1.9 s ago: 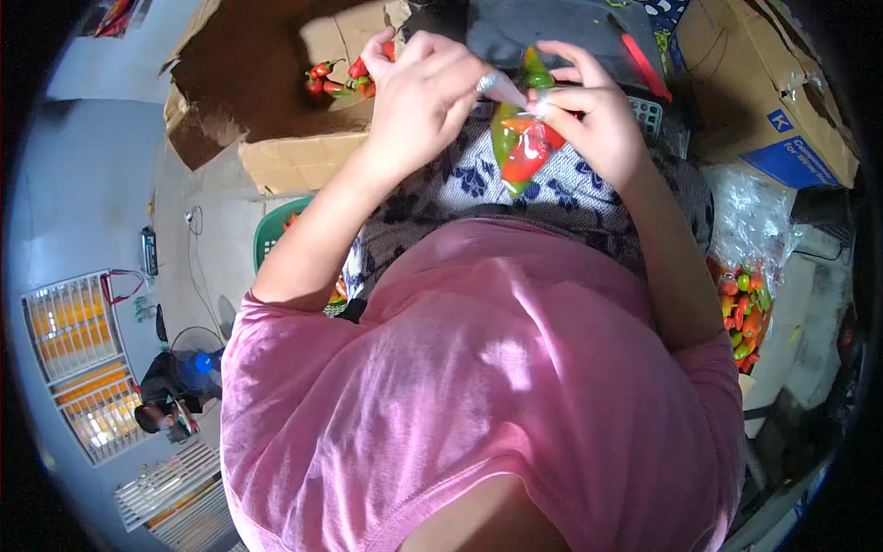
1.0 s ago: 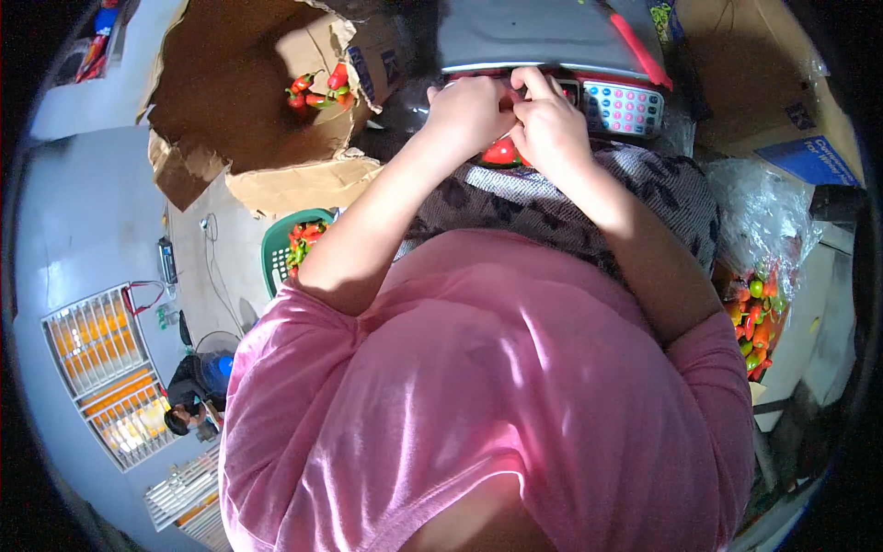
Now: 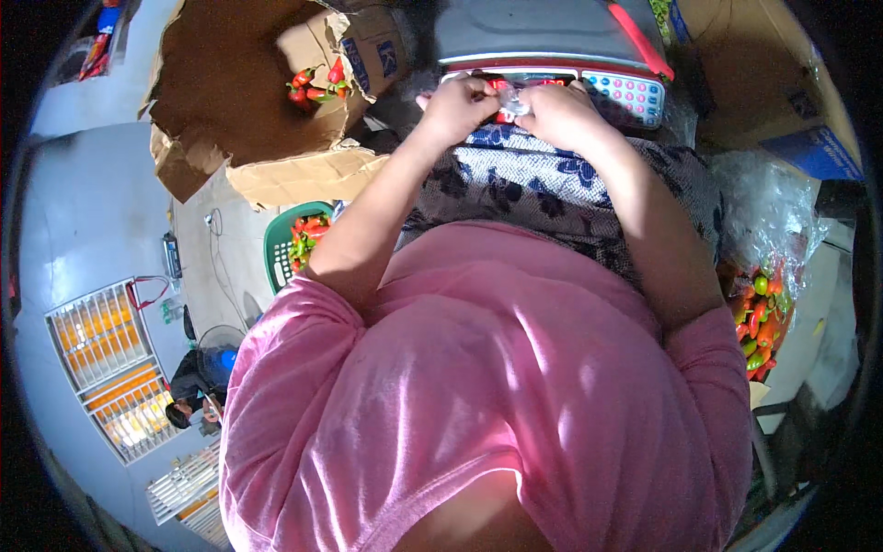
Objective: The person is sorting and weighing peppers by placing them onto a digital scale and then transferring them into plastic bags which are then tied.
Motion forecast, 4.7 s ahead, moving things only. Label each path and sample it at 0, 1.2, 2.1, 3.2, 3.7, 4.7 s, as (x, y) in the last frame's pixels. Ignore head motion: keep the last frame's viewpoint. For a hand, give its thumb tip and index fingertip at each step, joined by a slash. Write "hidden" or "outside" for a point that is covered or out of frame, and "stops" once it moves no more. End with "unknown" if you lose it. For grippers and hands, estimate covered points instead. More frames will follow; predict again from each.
clear plastic bag of peppers: (512, 110) (534, 106) (529, 104) outside outside outside
red-handled knife: (636, 34) (636, 34) (636, 34) outside (506, 42) (501, 30)
left hand: (495, 106)/(489, 101) (516, 99)/(517, 90) (528, 109)/(530, 105) (508, 0)/(512, 16) (485, 23)/(478, 32) outside
right hand: (513, 116)/(521, 104) (523, 69)/(518, 76) (544, 77)/(538, 112) outside (499, 31)/(506, 28) (499, 21)/(506, 24)

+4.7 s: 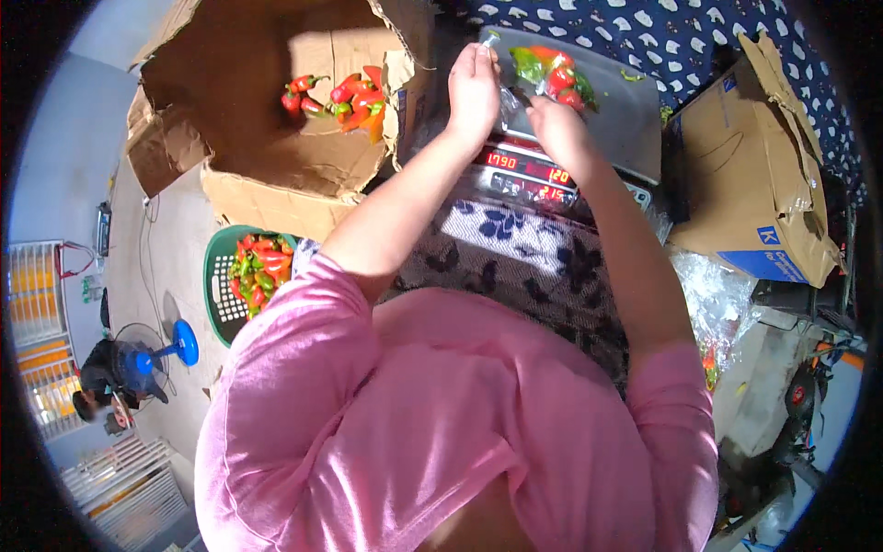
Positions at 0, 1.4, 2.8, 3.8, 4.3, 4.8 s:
red-handled knife: (535, 113) (616, 116) stops
left hand: (493, 51)/(501, 63) (526, 349)/(536, 331) (290, 274)/(280, 242) (382, 106)/(400, 78) (382, 113)/(396, 108) (373, 121)/(375, 106)
right hand: (539, 105)/(541, 108) (540, 361)/(545, 342) (603, 253)/(603, 232) (551, 262)/(555, 241) (554, 257)/(557, 240) (559, 259)/(561, 242)

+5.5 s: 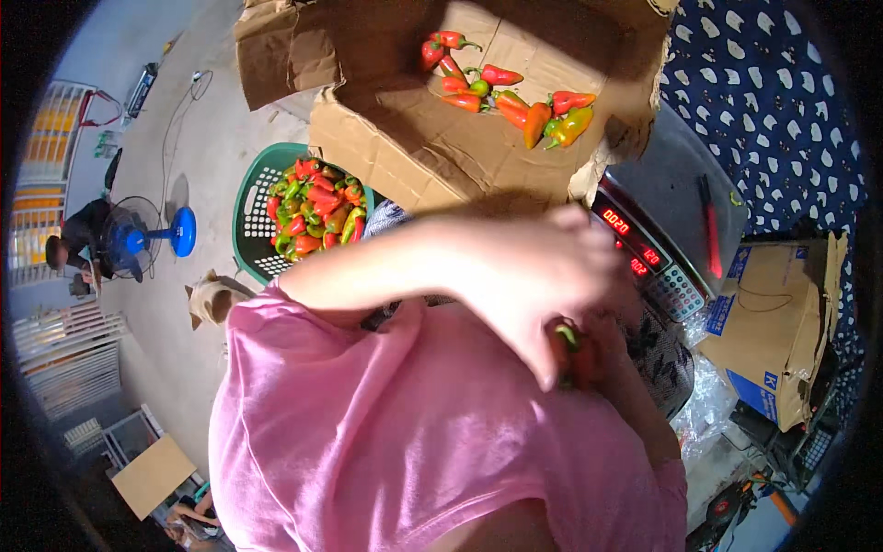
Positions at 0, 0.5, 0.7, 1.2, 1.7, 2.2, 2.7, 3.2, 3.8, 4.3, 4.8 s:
red-handled knife: (712, 228) (712, 228) (712, 228) (706, 217) (706, 226) (706, 226) (706, 226) (707, 213) (726, 215) (728, 221) (736, 268)
plump red-orange pepper: (579, 356) (629, 301) (647, 278) (686, 221) stops
green and orange pepper: hidden hidden hidden hidden (518, 104) (633, 308) (703, 244) (705, 220) stops
small red-orange pepper: hidden hidden hidden (483, 78) (546, 133) (609, 338) (595, 328) (661, 178) (670, 169) stops
small orange pepper: hidden hidden hidden (484, 100) (466, 133) (592, 361) (592, 361) (592, 361) (571, 353) (672, 202) (670, 190)
left hand: (568, 352)/(613, 299) (538, 139)/(525, 115) (513, 128)/(509, 112) (465, 110)/(455, 93) (521, 121)/(521, 103) (638, 277)/(648, 265) (585, 356)/(573, 320) (644, 183)/(642, 162) (561, 356)/(550, 338) (656, 205)/(657, 182) (589, 61)/(585, 50)
right hand: (562, 323)/(552, 313) (683, 209)/(692, 191) (658, 182)/(667, 153) (712, 246)/(722, 240) (690, 267)/(676, 246) (656, 285)/(644, 267) (682, 238)/(700, 223) (706, 227)/(715, 208) (722, 228)/(727, 223) (722, 224)/(719, 219) (767, 254)/(760, 251)

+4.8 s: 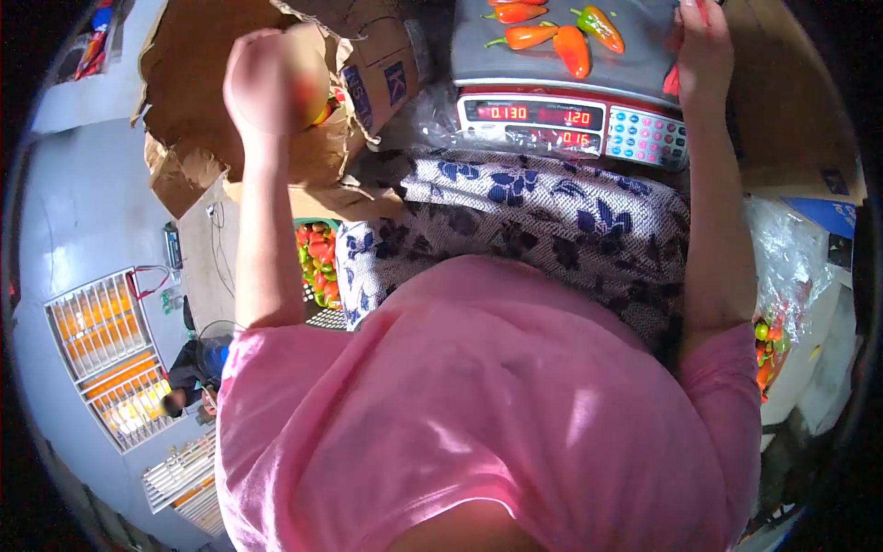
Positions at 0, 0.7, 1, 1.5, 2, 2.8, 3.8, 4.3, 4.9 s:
red-handled knife: (680, 48) (541, 242) (541, 223) (552, 213) (607, 90) hidden (634, 32) (693, 70) (688, 69)
long orange pepper: hidden hidden hidden (273, 79) (482, 56) (566, 13) stops
large red pepper: hidden hidden (371, 80) (318, 81) (547, 98) (628, 35) (613, 28) (580, 36) (528, 53)
left hand: (290, 49)/(288, 44) (405, 99)/(395, 91) (387, 93)/(383, 85) (298, 101)/(297, 100) (496, 121)/(501, 77) outside (436, 1)/outside (415, 13)/outside (457, 22)/(470, 7)
right hand: outside/(674, 1) (539, 287)/(523, 251) (532, 263)/(523, 254) (539, 246)/(528, 241) (550, 121)/(540, 79) (663, 19)/(662, 21) (614, 36)/(629, 34) (687, 4)/(672, 3) (689, 1)/outside

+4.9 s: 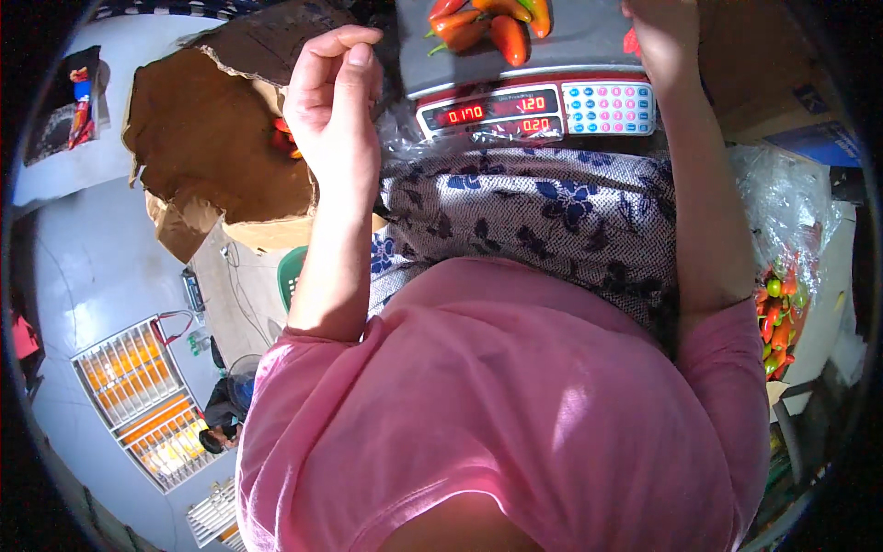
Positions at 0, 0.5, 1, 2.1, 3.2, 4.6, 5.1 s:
red-handled knife: (632, 28) (455, 110) (627, 25) (501, 33) outside (496, 48) outside
small red-orange pepper: (454, 21) (454, 21) (454, 21) (454, 21) (444, 32) (452, 52) (428, 37)
large red pepper: (461, 53) (394, 100) (260, 126) hidden hidden hidden hidden
left hand: (362, 50)/(370, 32) (413, 119)/(386, 80) (273, 109)/(235, 90) (515, 66)/(501, 34) (430, 49)/(443, 19) (494, 63)/(475, 49) (437, 47)/(412, 34)
right hand: outside (424, 139)/(426, 101) outside (504, 50)/(515, 43) outside (492, 60)/(509, 45) outside/(614, 14)

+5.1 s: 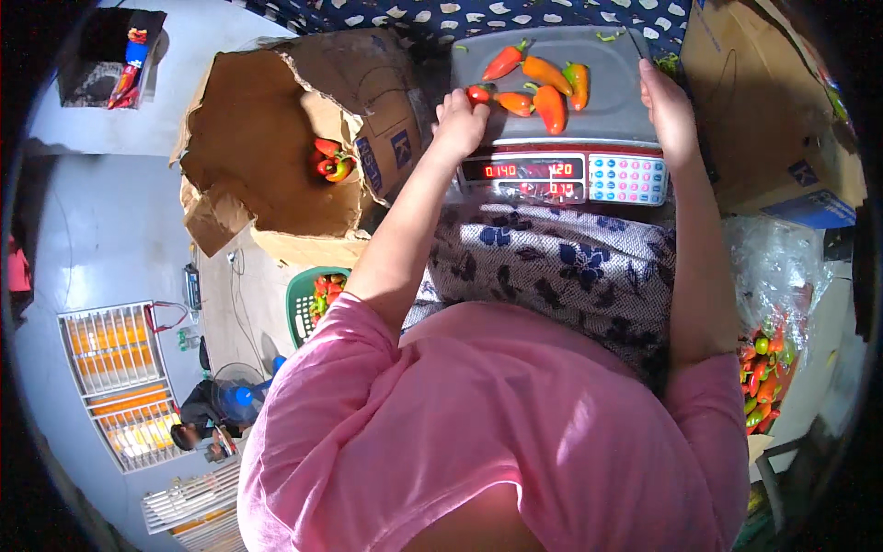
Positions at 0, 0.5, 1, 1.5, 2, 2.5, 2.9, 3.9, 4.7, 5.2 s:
red-handled knife: (646, 58) (616, 68) (559, 99) (646, 57) (645, 57) (589, 77) (572, 99) (651, 55) (557, 129) (645, 55)
tapered red pepper: (504, 62) (498, 43) (540, 102) (479, 40) (485, 52) (491, 63) (496, 74) stops
plump red-orange pepper: (549, 108) (549, 108) (549, 108) (549, 108) (549, 108) (549, 108) (549, 111) (548, 116) (529, 132) (542, 92)
long orange pepper: (546, 73) (546, 73) (546, 73) (546, 73) (550, 76) (540, 58) (537, 117) (543, 66) stops
left hand: (484, 105)/(462, 88) (498, 60)/(475, 49) (564, 112)/(547, 93) (490, 62)/(461, 42) (524, 75)/(542, 56) (545, 73)/(549, 47) (525, 115)/(560, 106) (567, 110)/(525, 94) (547, 145)/(537, 115) (558, 116)/(527, 84)
right hand: (641, 62)/(642, 96) (613, 72)/(613, 96) (555, 110)/(568, 112) (649, 60)/(649, 85) (643, 60)/(647, 91) (589, 91)/(577, 92) (574, 114)/(575, 112) (648, 61)/(652, 91) (560, 140)/(567, 142) (652, 59)/(652, 88)

